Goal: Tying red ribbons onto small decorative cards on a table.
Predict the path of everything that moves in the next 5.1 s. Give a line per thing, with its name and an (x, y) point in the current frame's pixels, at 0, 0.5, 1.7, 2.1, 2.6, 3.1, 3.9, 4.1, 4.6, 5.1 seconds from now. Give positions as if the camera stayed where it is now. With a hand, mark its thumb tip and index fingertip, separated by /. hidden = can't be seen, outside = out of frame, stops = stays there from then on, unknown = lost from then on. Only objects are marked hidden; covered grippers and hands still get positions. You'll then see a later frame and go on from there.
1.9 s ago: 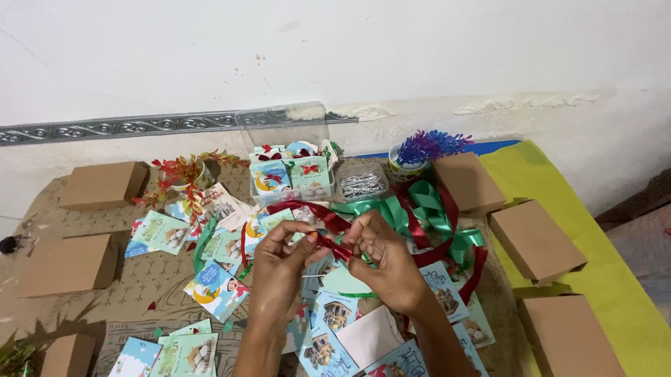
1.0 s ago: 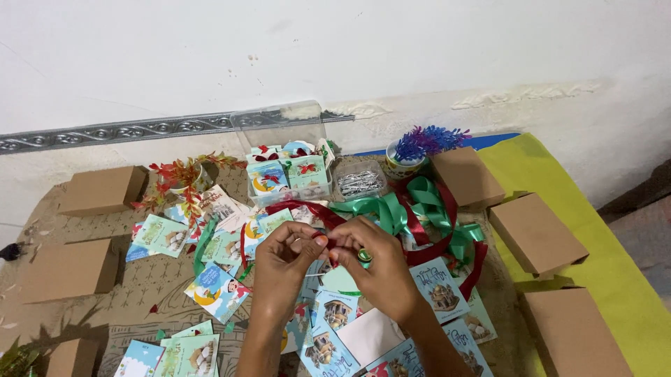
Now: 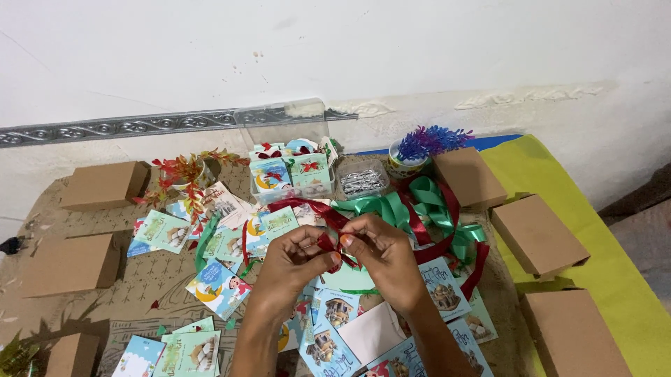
small red ribbon bow: (328, 246) (327, 246) (332, 248) (330, 244) (335, 236) (342, 230) (330, 238) (330, 241) (317, 236) (320, 238)
left hand: (341, 254)/(337, 245) (334, 247)/(327, 241) (341, 251)/(334, 247) (333, 247)/(326, 242) (331, 240)/(322, 238) (333, 241)/(331, 243) (323, 241)/(324, 236) (321, 241)/(325, 235) (328, 240)/(311, 237) (325, 239)/(309, 230)
right hand: (345, 240)/(343, 238) (344, 244)/(343, 246) (344, 246)/(341, 237) (341, 240)/(342, 238) (331, 244)/(335, 230) (339, 239)/(341, 232) (342, 237)/(339, 234) (340, 234)/(334, 233) (334, 240)/(326, 232) (337, 246)/(336, 243)

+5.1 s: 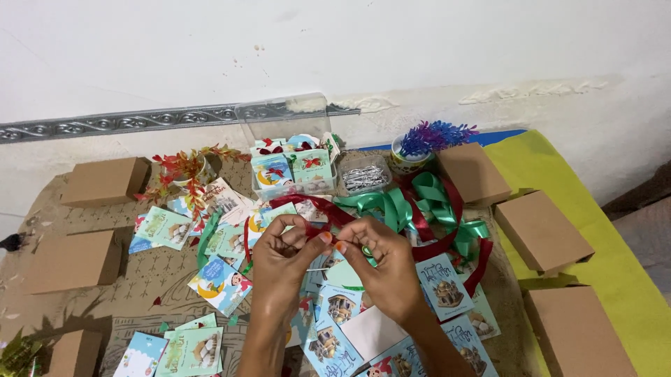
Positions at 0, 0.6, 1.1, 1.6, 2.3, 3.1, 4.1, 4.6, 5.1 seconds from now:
small red ribbon bow: (323, 236) (330, 250) (331, 250) (322, 233) (329, 233) (328, 233) (321, 237) (330, 241) (335, 246)
left hand: (328, 236)/(312, 227) (330, 251)/(330, 246) (326, 257)/(329, 250) (328, 237)/(321, 222) (336, 237)/(330, 224) (327, 235)/(324, 222) (333, 241)/(328, 228) (344, 249)/(343, 245) (348, 250)/(332, 232)
right hand: (340, 244)/(339, 240) (345, 243)/(345, 243) (351, 239)/(361, 236) (332, 249)/(339, 221) (349, 237)/(341, 229) (345, 237)/(341, 236) (342, 243)/(336, 227) (351, 238)/(347, 229) (341, 244)/(338, 244)

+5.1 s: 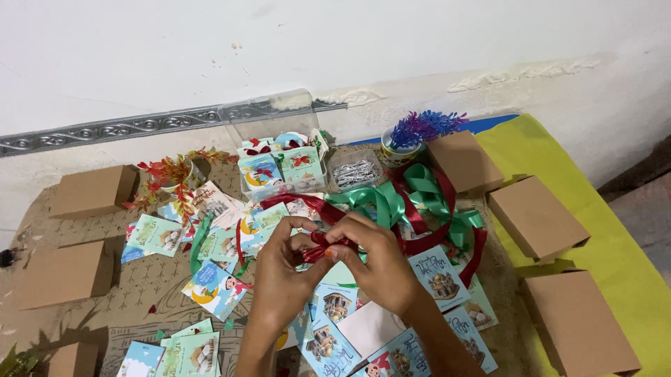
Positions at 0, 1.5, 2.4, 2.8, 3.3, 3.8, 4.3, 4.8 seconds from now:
small red ribbon bow: (323, 246) (322, 238) (312, 250) (274, 227) (258, 224) (253, 223) (299, 230) (302, 229)
silver twist tie: (297, 273) (297, 273) (297, 273) (297, 273) (297, 273) (274, 255) (249, 265) (267, 260)
left hand: (337, 250)/(319, 232) (328, 247)/(327, 236) (327, 253)/(326, 246) (292, 233)/(283, 224) (264, 225)/(256, 223) (271, 223)/(262, 215) (309, 231)/(300, 218) (305, 228)/(299, 220)
right hand: (328, 244)/(326, 244) (335, 244)/(330, 233) (330, 246)/(333, 240) (358, 217)/(359, 197) (309, 271)/(303, 262) (312, 240)/(309, 239) (314, 232)/(325, 220) (314, 233)/(327, 216)

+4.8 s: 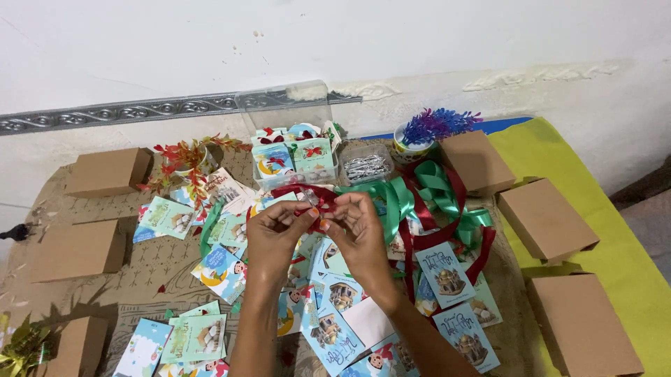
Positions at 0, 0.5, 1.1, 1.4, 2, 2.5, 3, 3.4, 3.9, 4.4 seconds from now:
small red ribbon bow: (313, 215) (323, 225) (323, 224) (322, 222) (320, 222) (324, 226) (320, 228) (329, 215) (339, 203) (364, 195)
silver twist tie: (316, 204) (318, 211) (321, 217) hidden hidden hidden hidden (330, 214) (347, 204) (364, 195)
mint green mosque card envelope: (281, 202) (281, 202) (281, 202) (281, 202) (281, 202) (281, 202) (281, 202) (281, 202) (297, 215) (379, 231)
left hand: (316, 214)/(311, 207) (320, 229)/(308, 214) (324, 224)/(298, 223) (322, 223)/(298, 217) (323, 226)/(321, 214) (319, 228)/(321, 224) (320, 227)/(323, 221) (277, 204)/(259, 203) (282, 216)/(274, 216) (328, 230)/(330, 211)
right hand: (326, 219)/(339, 203) (331, 222)/(321, 191) (333, 220)/(325, 212) (330, 222)/(327, 210) (327, 220)/(323, 216) (337, 214)/(326, 219) (328, 218)/(321, 223) (339, 208)/(331, 208) (338, 207)/(342, 207) (359, 199)/(361, 201)

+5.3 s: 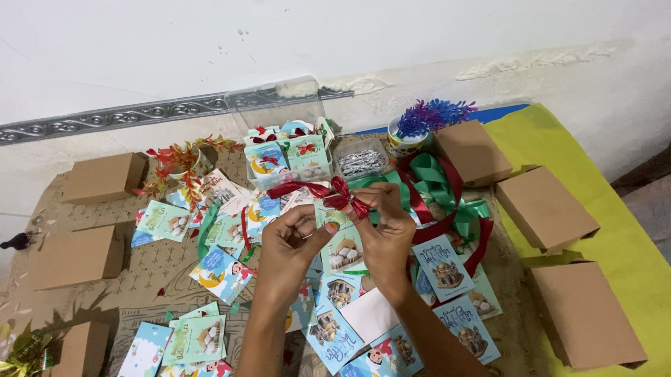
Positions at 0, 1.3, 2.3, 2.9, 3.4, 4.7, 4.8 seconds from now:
small red ribbon bow: (345, 199) (339, 211) (335, 217) (335, 221) (341, 220) (327, 218) (324, 216)
silver twist tie: (345, 200) (313, 230) (308, 230) (310, 233) hidden hidden hidden
mint green mosque card envelope: (341, 237) (355, 231) (360, 227) (364, 230) (368, 244) (375, 240) (369, 239)
left hand: (327, 232)/(325, 215) (325, 231)/(328, 210) (317, 232)/(332, 207) (321, 234)/(335, 212) (339, 236)/(338, 216) (320, 224)/(308, 235) (317, 222)/(320, 217)
right hand: (345, 202)/(351, 196) (343, 211)/(340, 199) (342, 218)/(353, 201) (342, 218)/(352, 186) (345, 218)/(346, 205) (366, 198)/(348, 193) (348, 217)/(340, 196)

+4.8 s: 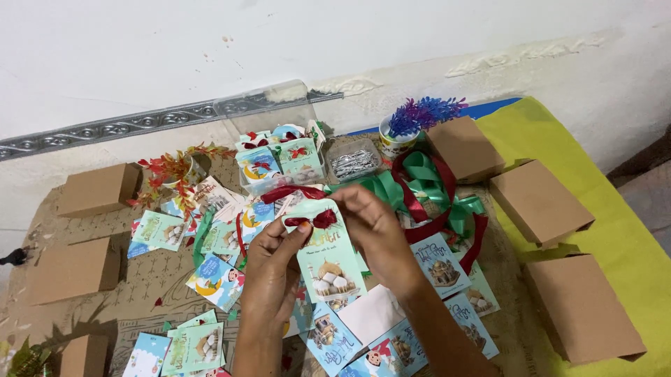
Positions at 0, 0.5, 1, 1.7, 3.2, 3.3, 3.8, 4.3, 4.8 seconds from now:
small red ribbon bow: (315, 221) (313, 222) (314, 222) (306, 217) (292, 217) (294, 217) (300, 216) (294, 213) (294, 213)
mint green mosque card envelope: (327, 253) (321, 252) (328, 253) (320, 247) (310, 246) (310, 247) (315, 248) (312, 243) (315, 241)
left hand: (307, 227)/(311, 222) (306, 227)/(306, 230) (308, 228)/(303, 215) (304, 222)/(303, 209) (293, 222)/(286, 231) (295, 221)/(290, 224) (302, 224)/(296, 221) (296, 221)/(289, 227) (295, 220)/(289, 223)
right hand: (338, 220)/(329, 200) (313, 229)/(311, 212) (314, 230)/(307, 201) (314, 229)/(312, 220) (301, 235)/(304, 228) (304, 230)/(293, 223) (305, 235)/(307, 221) (311, 233)/(309, 216) (303, 237)/(304, 224)

